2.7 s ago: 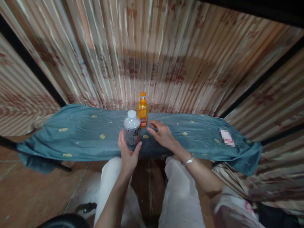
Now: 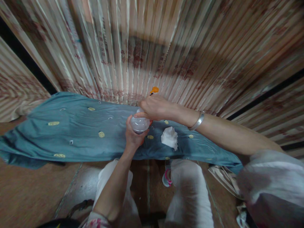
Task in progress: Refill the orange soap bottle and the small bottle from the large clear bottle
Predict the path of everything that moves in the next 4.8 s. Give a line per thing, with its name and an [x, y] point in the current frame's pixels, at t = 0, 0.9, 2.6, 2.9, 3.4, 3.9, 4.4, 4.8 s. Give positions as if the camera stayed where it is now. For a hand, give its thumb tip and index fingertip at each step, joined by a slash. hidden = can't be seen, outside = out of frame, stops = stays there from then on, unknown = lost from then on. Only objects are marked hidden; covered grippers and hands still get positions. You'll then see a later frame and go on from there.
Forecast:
white bottle cap: hidden [141, 112] hidden hidden [158, 131] [154, 138] [150, 145] [150, 145]
left hand: [148, 130]/[131, 116] [148, 129]/[131, 116] [147, 129]/[130, 114] [147, 128]/[130, 114] [147, 129]/[130, 114] [148, 130]/[128, 113] [148, 131]/[123, 112] [147, 130]/[124, 112]

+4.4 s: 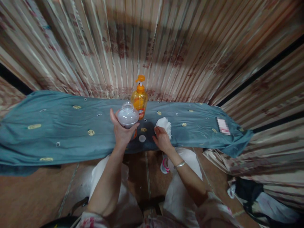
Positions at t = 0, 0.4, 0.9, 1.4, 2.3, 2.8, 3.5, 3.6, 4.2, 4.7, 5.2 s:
white tissue: [164, 126] [162, 125] [160, 131] [170, 135] stops
orange soap bottle: [139, 103] [139, 103] [139, 103] [139, 103] [144, 100] [159, 120] [162, 127] [162, 127] [161, 127] [159, 127] [158, 126]
orange pump dispenser: [141, 84] [141, 84] [141, 84] [141, 84] [153, 78] [169, 99] [174, 105] [175, 105] [173, 107] [170, 106] [169, 104]
left hand: [139, 124]/[110, 108] [138, 124]/[111, 108] [138, 123]/[111, 108] [138, 124]/[109, 109] [161, 130]/[143, 113] [166, 129]/[146, 110] [165, 139]/[150, 115] [165, 139]/[150, 115] [163, 139]/[150, 116] [162, 138]/[149, 115] [161, 137]/[148, 115]
right hand: [153, 136]/[152, 130] [162, 133]/[158, 131] [167, 135]/[161, 133] [154, 115]/[152, 107] [145, 87]/[148, 87] [157, 105]/[162, 104] [164, 115]/[167, 112] [166, 115]/[165, 112] [159, 115]/[165, 109] [157, 113]/[165, 110] [155, 112]/[162, 110]

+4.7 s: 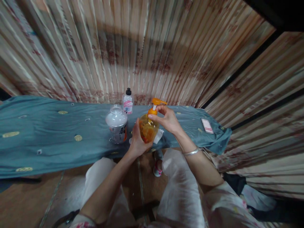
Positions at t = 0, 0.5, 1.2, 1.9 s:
right hand: [144, 115]/[152, 112] [142, 114]/[149, 113] [141, 116]/[146, 111] [140, 114]/[146, 110]

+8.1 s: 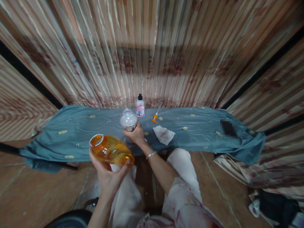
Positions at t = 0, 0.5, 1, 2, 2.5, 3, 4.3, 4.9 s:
large clear bottle: [129, 123] [149, 126] [188, 126] [189, 123] [190, 122] [194, 121] [194, 116] [189, 115]
orange soap bottle: hidden [111, 140] [154, 115] [164, 124] [166, 124] [167, 123] [168, 121] [165, 121]
right hand: [123, 132]/[132, 122] [138, 134]/[145, 125] [178, 133]/[185, 126] [184, 133]/[188, 121] [188, 132]/[191, 119] [193, 130]/[194, 116] [196, 126]/[195, 112] [194, 126]/[194, 114]

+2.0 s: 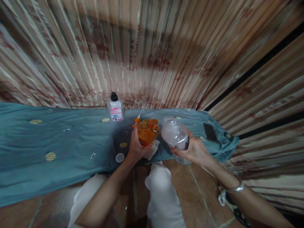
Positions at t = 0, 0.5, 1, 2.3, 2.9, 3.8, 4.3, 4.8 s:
large clear bottle: [177, 137] [178, 135] [183, 133] [183, 127] [178, 127] [179, 130] [179, 132] [179, 137]
left hand: [151, 143]/[136, 123] [152, 143]/[138, 124] [151, 144]/[143, 123] [152, 142]/[143, 120] stops
right hand: [171, 148]/[175, 131] [175, 147]/[179, 128] [181, 145]/[182, 125] [185, 140]/[184, 120] [183, 140]/[182, 124] [180, 143]/[182, 124] [170, 136]/[179, 129] [168, 140]/[182, 132]

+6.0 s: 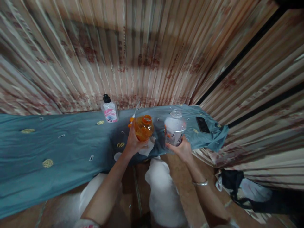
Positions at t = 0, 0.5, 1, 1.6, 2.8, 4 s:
large clear bottle: [174, 130] [176, 129] [177, 128] [179, 126] stops
right hand: [166, 142]/[175, 137] [177, 144]/[181, 129] [180, 141]/[182, 127] [184, 138]/[186, 122] [187, 136]/[188, 119] [187, 136]/[188, 121]

